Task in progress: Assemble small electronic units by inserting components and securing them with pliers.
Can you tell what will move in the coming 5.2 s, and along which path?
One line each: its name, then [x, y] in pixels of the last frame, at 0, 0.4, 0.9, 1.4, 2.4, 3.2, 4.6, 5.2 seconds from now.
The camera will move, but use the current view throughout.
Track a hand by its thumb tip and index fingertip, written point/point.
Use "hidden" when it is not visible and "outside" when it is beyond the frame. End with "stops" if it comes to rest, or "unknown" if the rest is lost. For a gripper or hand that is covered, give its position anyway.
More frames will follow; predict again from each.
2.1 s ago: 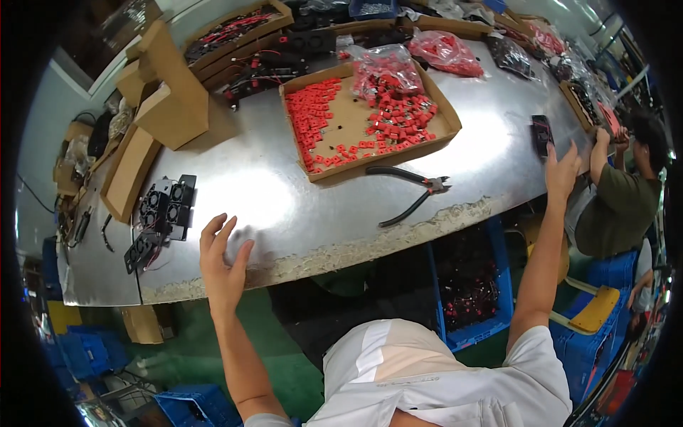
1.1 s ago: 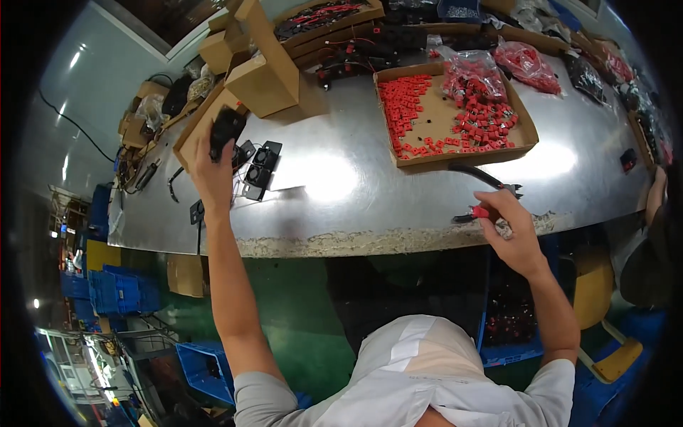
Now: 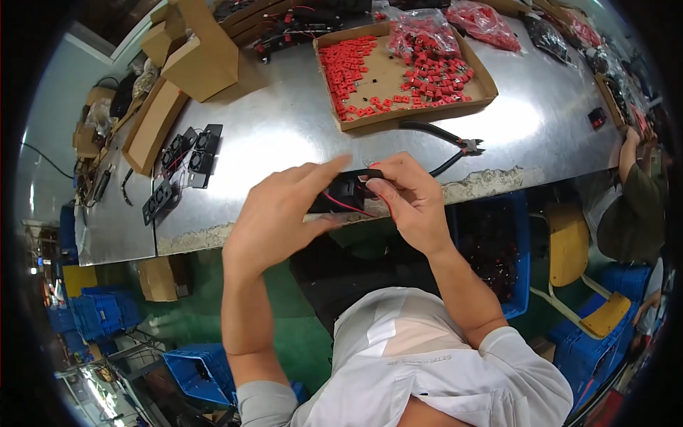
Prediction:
black dual-fan panel: [341, 192] [342, 178] [317, 185] [313, 189] [338, 226] [345, 230] [335, 191] [351, 173]
red connector with metal pins: [376, 167] [390, 166] [363, 183] [373, 173] [358, 149] [389, 180] [353, 178] [362, 168]
left hand: [333, 222]/[334, 162] [352, 208]/[345, 178] [308, 174]/[332, 164] [329, 205]/[309, 153] [352, 263]/[350, 192] [333, 272]/[356, 212] [348, 237]/[326, 168] [358, 206]/[357, 160]
right hand: [375, 187]/[368, 175] [366, 191]/[372, 168] [356, 210]/[352, 195] [372, 186]/[370, 161] [364, 151]/[349, 144] [403, 183]/[382, 177] [360, 191]/[356, 171] [391, 175]/[389, 154]

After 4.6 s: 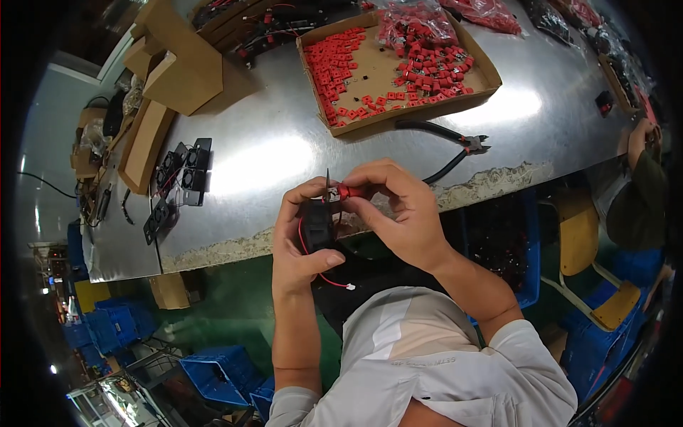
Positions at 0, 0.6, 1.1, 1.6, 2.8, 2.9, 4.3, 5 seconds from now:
black dual-fan panel: [318, 224] [345, 194] [344, 200] [344, 196] [351, 196] stops
red connector with metal pins: [345, 192] [355, 177] [355, 182] [358, 177] [362, 181] [360, 180] hidden hidden
left hand: [343, 259]/[316, 182] [354, 218]/[349, 169] [354, 227]/[352, 177] [347, 221]/[342, 175] [346, 221]/[347, 173] [346, 221]/[347, 174] [348, 218]/[349, 172] [350, 217]/[352, 171]
right hand: [354, 206]/[347, 185] [388, 181]/[384, 159] [387, 192]/[382, 175] [370, 181]/[365, 169] [372, 166]/[366, 151] [374, 146]/[367, 131] [373, 180]/[371, 168] [377, 193]/[373, 177]

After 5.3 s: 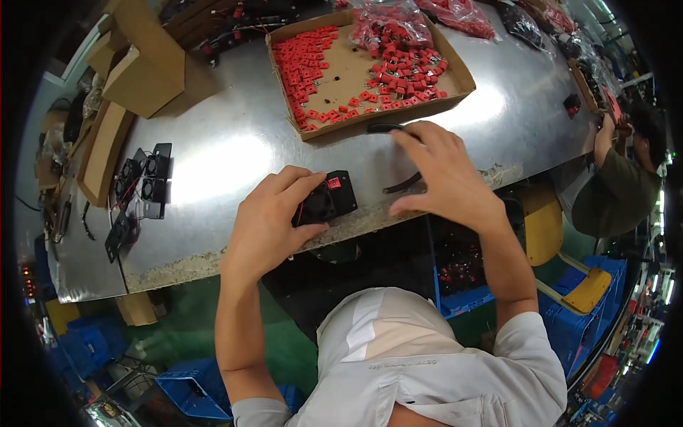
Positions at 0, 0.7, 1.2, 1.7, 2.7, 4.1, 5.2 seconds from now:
black-handled pliers: [408, 160] [446, 162] [359, 155] [351, 158] [370, 161] [378, 190] [449, 203]
left hand: [319, 227]/[321, 178] [320, 227]/[320, 176] [323, 225]/[321, 177] [323, 225]/[321, 178] [323, 224]/[322, 176] [327, 233]/[323, 184] [312, 219]/[331, 168]
right hand: [393, 205]/[394, 142] [517, 138]/[411, 111] [452, 100]/[345, 124] [434, 104]/[329, 135] [472, 136]/[349, 111] [487, 183]/[373, 154] [536, 193]/[439, 186]

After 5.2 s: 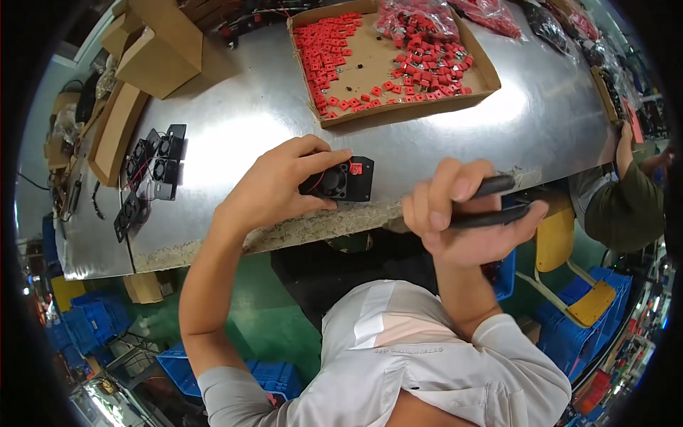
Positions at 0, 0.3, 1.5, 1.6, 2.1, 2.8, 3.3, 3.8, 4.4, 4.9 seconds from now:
black dual-fan panel: [335, 179] [345, 185] [344, 197] [340, 196] [323, 188] [348, 198] [352, 201] [347, 193] stops
black-handled pliers: [470, 205] [453, 169] [386, 143] [375, 138] [351, 158] [403, 134] [396, 136] [420, 189] [417, 159] [409, 163]
left hand: [327, 208]/[349, 157] [336, 214]/[345, 160] [350, 215]/[341, 163] [350, 215]/[341, 164] [332, 216]/[346, 166] [351, 216]/[348, 163] [352, 215]/[350, 164] [355, 211]/[347, 161] stops
right hand: [556, 202]/[461, 186] [554, 171]/[454, 125] [458, 102]/[347, 104] [456, 99]/[345, 108] [385, 105]/[321, 187] [508, 110]/[378, 84] [489, 112]/[362, 94] [502, 255]/[415, 168] [527, 189]/[409, 117] [513, 180]/[393, 128]

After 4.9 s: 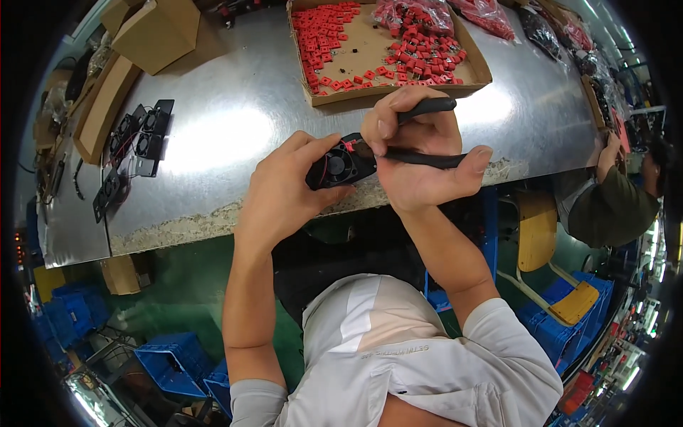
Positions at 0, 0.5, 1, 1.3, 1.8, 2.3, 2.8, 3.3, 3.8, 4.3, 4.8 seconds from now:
black dual-fan panel: [338, 164] [334, 161] [354, 120] [517, 119] [600, 139] stops
black dual-fan panel: [153, 138] [153, 138] [153, 138] [153, 138] [153, 138] [154, 128] [279, 154] [307, 58] outside [352, 136] [324, 148]
black-handled pliers: [403, 139] [412, 83] [420, 129] stops
small red square cap: [349, 146] [336, 143] [354, 93] hidden hidden hidden hidden hidden hidden hidden hidden
red connector with metal pins: hidden hidden hidden hidden hidden hidden [386, 177] [390, 60] outside [374, 148] [359, 164]
left hand: [346, 191]/[338, 140] [332, 188]/[326, 137] [369, 155]/[340, 77] [344, 162]/[329, 90] [207, 193]/[199, 176] [164, 138]/[143, 117] [263, 186]/[256, 125] [398, 218]/[396, 168] [471, 234]/[498, 252] [352, 157]/[407, 74] [309, 198]/[330, 125]
right hand: [510, 155]/[391, 100] [470, 61]/[391, 33] [401, 164]/[413, 105] [531, 124]/[525, 118] [471, 66]/[471, 52] [477, 60]/[482, 55] [392, 187]/[386, 159] [404, 69]/[395, 46] outside [374, 160]/[370, 124] [356, 180]/[352, 149]

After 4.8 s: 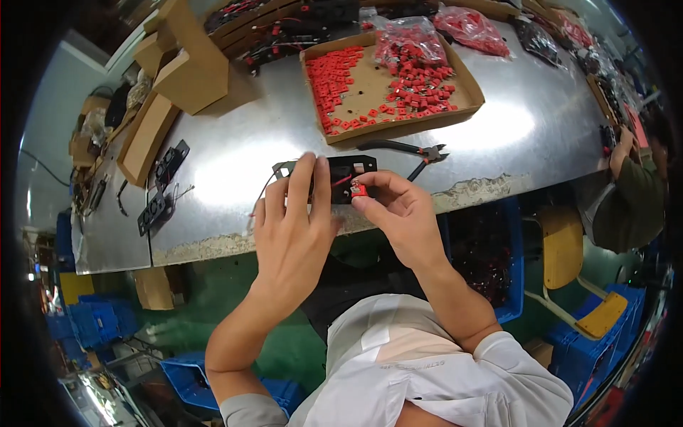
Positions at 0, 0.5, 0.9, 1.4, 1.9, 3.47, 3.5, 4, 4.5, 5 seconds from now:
black dual-fan panel: [326, 179] [301, 207] [301, 228] [311, 225] [322, 214] [333, 200] stops
red connector with metal pins: [359, 191] [343, 206] [322, 202] [327, 202] [347, 200] [348, 188] stops
left hand: [322, 221]/[330, 162] [311, 225]/[298, 169] [285, 238]/[293, 192] [331, 257]/[310, 193] [343, 244]/[342, 192] [336, 226]/[334, 185] stops
right hand: [356, 204]/[353, 179] [349, 213]/[334, 190] [327, 212]/[318, 192] [339, 217]/[333, 201] [373, 164]/[356, 150] [366, 190]/[361, 175] [365, 190]/[360, 176] [361, 192]/[358, 175] [360, 193]/[355, 180] [360, 193]/[353, 178]

